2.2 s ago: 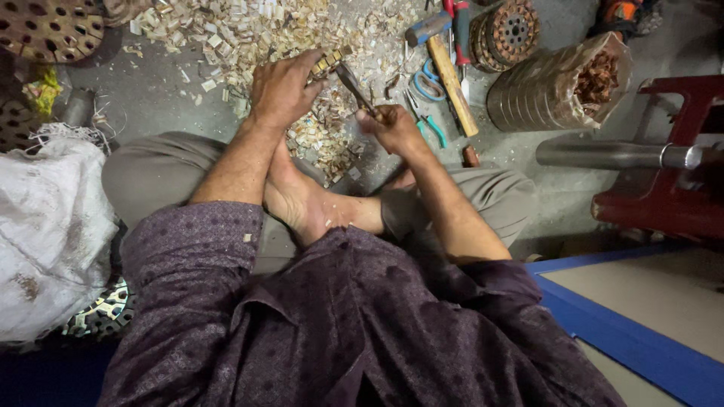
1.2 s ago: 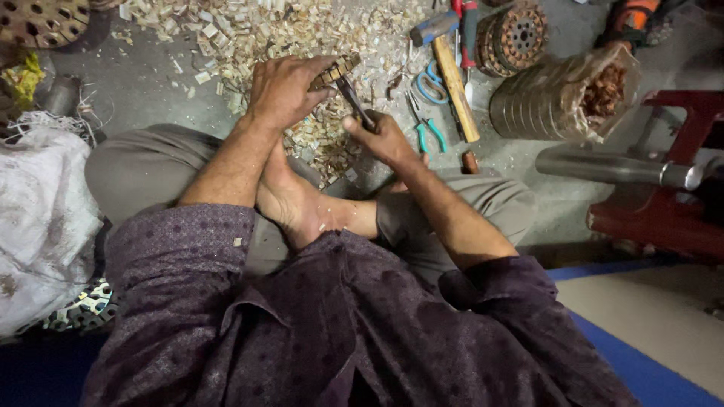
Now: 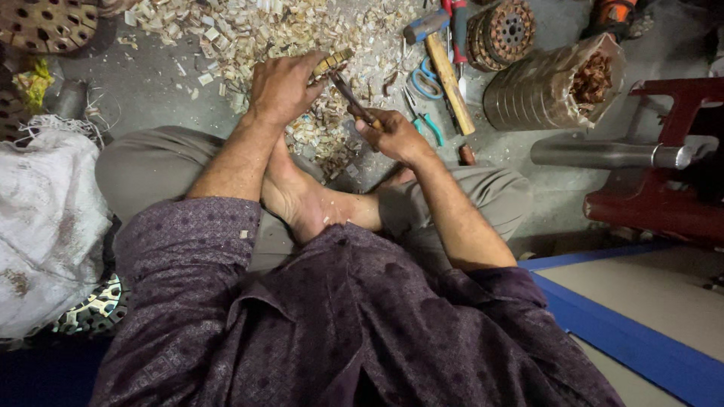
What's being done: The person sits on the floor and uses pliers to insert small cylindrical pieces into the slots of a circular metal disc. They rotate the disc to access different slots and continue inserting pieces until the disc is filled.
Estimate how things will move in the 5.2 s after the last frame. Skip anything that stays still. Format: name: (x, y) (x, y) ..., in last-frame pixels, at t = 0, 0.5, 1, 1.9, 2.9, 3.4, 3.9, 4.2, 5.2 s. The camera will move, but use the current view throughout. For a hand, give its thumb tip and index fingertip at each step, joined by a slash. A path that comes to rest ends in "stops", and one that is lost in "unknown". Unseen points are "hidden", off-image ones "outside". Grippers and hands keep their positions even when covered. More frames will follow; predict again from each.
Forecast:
slotted metal stator disc with copper coils: (329, 63) (332, 67) (332, 65) (318, 55) (330, 72) (347, 92) (360, 103) (365, 112) (368, 107)
yellow-handled pliers: (352, 99) (354, 97) (352, 98) (372, 127) (396, 153) stops
teal-handled needle-nose pliers: (421, 119) (421, 119) (421, 119) (421, 119) (415, 120) (411, 149) (405, 157) (387, 177) (404, 158)
left hand: (329, 84)/(323, 53) (330, 96)/(328, 56) (326, 92)/(327, 57) (318, 58)/(306, 39) (306, 59)/(304, 53) (324, 71)/(318, 58) (331, 73)/(342, 76) (342, 76)/(350, 80) (332, 66)/(374, 84)
right hand: (356, 128)/(352, 115) (358, 122)/(359, 113) (340, 120)/(359, 121) (362, 143)/(372, 140) (404, 128)/(404, 138) (405, 155)/(404, 165) (397, 157)/(399, 184) (408, 166)/(396, 203) (399, 169)/(413, 157)

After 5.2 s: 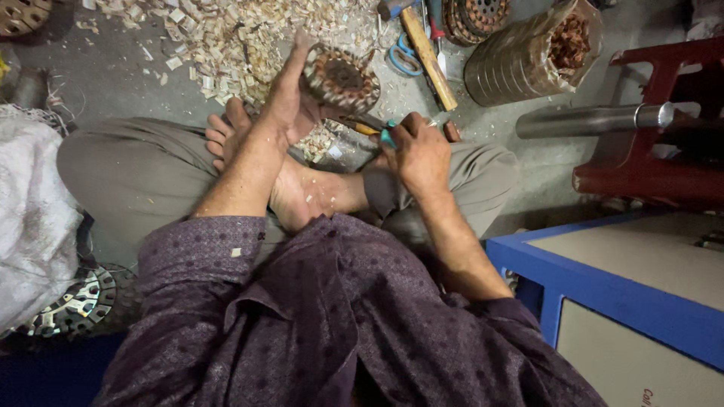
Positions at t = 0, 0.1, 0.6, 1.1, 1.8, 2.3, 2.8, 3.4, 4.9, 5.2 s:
slotted metal stator disc with copper coils: (342, 78) (340, 78) (323, 71) (339, 77) (345, 87) (325, 56) (310, 55) (322, 58) (313, 53) (316, 54)
teal-handled needle-nose pliers: (382, 129) (381, 127) (382, 130) (377, 135) (362, 185) (536, 69) (370, 126) (362, 120) (424, 107) (365, 125)
left hand: (299, 34)/(348, 54) (314, 47)/(327, 42) (325, 61)/(306, 26) (347, 76)/(335, 30) (336, 82)/(333, 46) (327, 67)/(315, 44) (312, 53)/(300, 38) (320, 54)/(291, 49) (317, 52)/(308, 34) (316, 52)/(303, 39)
right hand: (380, 142)/(393, 129) (377, 142)/(391, 132) (380, 145)/(383, 154) (369, 146)/(379, 163) (396, 168)/(383, 201) (574, 65)/(541, 44) (369, 141)/(370, 147) (355, 131)/(366, 140) (424, 116)/(406, 119) (362, 142)/(364, 149)

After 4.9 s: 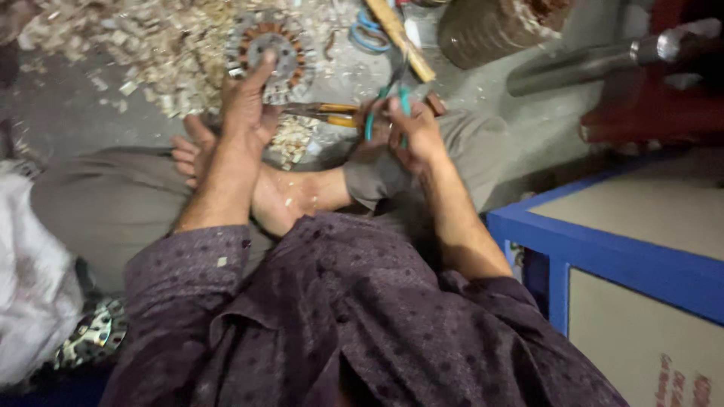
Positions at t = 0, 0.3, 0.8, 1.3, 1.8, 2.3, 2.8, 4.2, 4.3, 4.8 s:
slotted metal stator disc with copper coils: (269, 58) (273, 59) (284, 64) (299, 71) (288, 70) (277, 57) (277, 59) (278, 54) (279, 56) (272, 58)
teal-handled needle-nose pliers: (395, 93) (337, 122) (334, 122) (330, 143) (368, 115) (430, 78) (341, 120) (418, 72) (495, 35) (364, 118)
left hand: (272, 56)/(261, 39) (271, 56)/(258, 45) (280, 61)/(272, 46) (287, 70)/(283, 47) (283, 55)/(275, 42) (276, 55)/(272, 43) (273, 55)/(264, 49) (272, 51)/(270, 39) (273, 54)/(266, 40) (271, 57)/(262, 40)
right hand: (395, 103)/(379, 108) (336, 140)/(341, 146) (329, 128)/(342, 149) (343, 133)/(337, 168) (380, 118)/(371, 150) (444, 81)/(419, 85) (339, 137)/(344, 146) (433, 85)/(400, 92) (511, 43)/(483, 41) (360, 124)/(352, 131)

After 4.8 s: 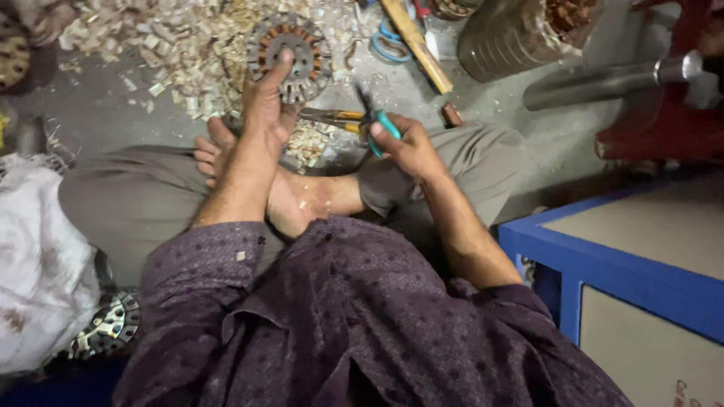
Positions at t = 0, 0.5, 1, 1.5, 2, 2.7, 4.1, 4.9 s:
slotted metal stator disc with copper coils: (288, 59) (305, 64) (314, 70) (329, 78) (312, 63) (297, 64) (311, 70) (331, 86)
teal-handled needle-nose pliers: (377, 121) (361, 115) (358, 124) (328, 207) (534, 40) (359, 122) (354, 127) (356, 157)
left hand: (288, 58)/(280, 41) (309, 62)/(285, 52) (322, 75)/(310, 55) (316, 70)/(327, 63) (313, 73)/(287, 49) (297, 62)/(267, 50) (314, 69)/(282, 48) (323, 85)/(322, 63)
right hand: (373, 127)/(365, 134) (354, 129)/(367, 128) (353, 133)/(358, 151) (342, 176)/(347, 201) (561, 38)/(525, 27) (356, 138)/(360, 145) (348, 134)/(362, 144) (364, 151)/(357, 190)

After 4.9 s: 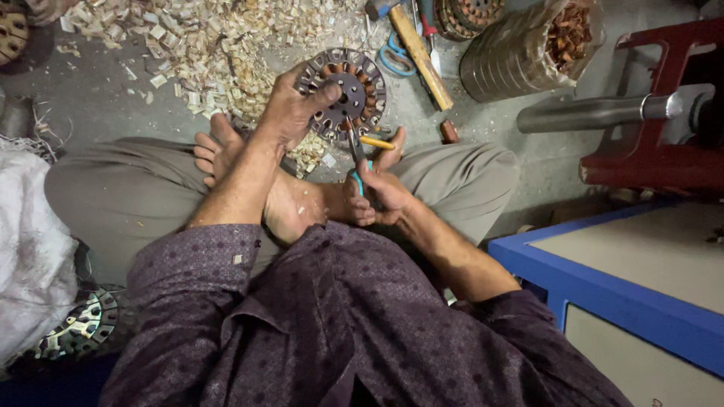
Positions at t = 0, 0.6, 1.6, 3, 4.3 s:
slotted metal stator disc with copper coils: (342, 93) (316, 67) (311, 70) (348, 108) (307, 69)
teal-handled needle-nose pliers: (360, 164) (451, 99) (368, 131) (351, 244) (445, 111)
left hand: (336, 91)/(334, 70) (317, 66)/(279, 38) (315, 66)/(300, 50) (337, 108)/(346, 78) (304, 61)/(292, 51)
right hand: (368, 159)/(359, 196) (467, 99)/(434, 109) (364, 147)/(369, 156) (360, 181)/(353, 206) (544, 79)/(549, 77)

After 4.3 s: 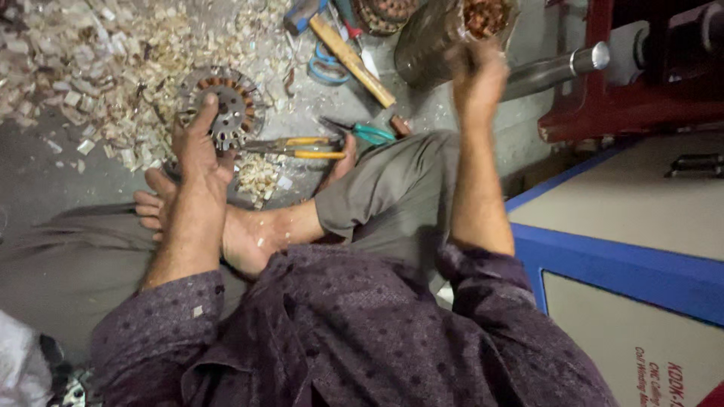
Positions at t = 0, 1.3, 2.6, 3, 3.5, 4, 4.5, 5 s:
slotted metal stator disc with copper coils: (222, 107) (217, 89) (199, 101) (200, 101) (199, 99) (209, 102) (219, 103) (223, 105)
teal-handled needle-nose pliers: (360, 130) (360, 130) (289, 126) (285, 120) (400, 55) (287, 142) (266, 155) (262, 157)
left hand: (213, 101)/(201, 94) (211, 91)/(197, 79) (193, 95)/(175, 91) (194, 95)/(174, 92) (192, 98)/(168, 93) (204, 98)/(184, 91) (213, 97)/(190, 89) (218, 98)/(193, 91)
right hand: (456, 54)/(460, 52) outside (310, 105)/(307, 119) (311, 106)/(305, 122) (443, 33)/(423, 44) (310, 143)/(317, 150) (290, 156)/(312, 161) (284, 159)/(307, 161)

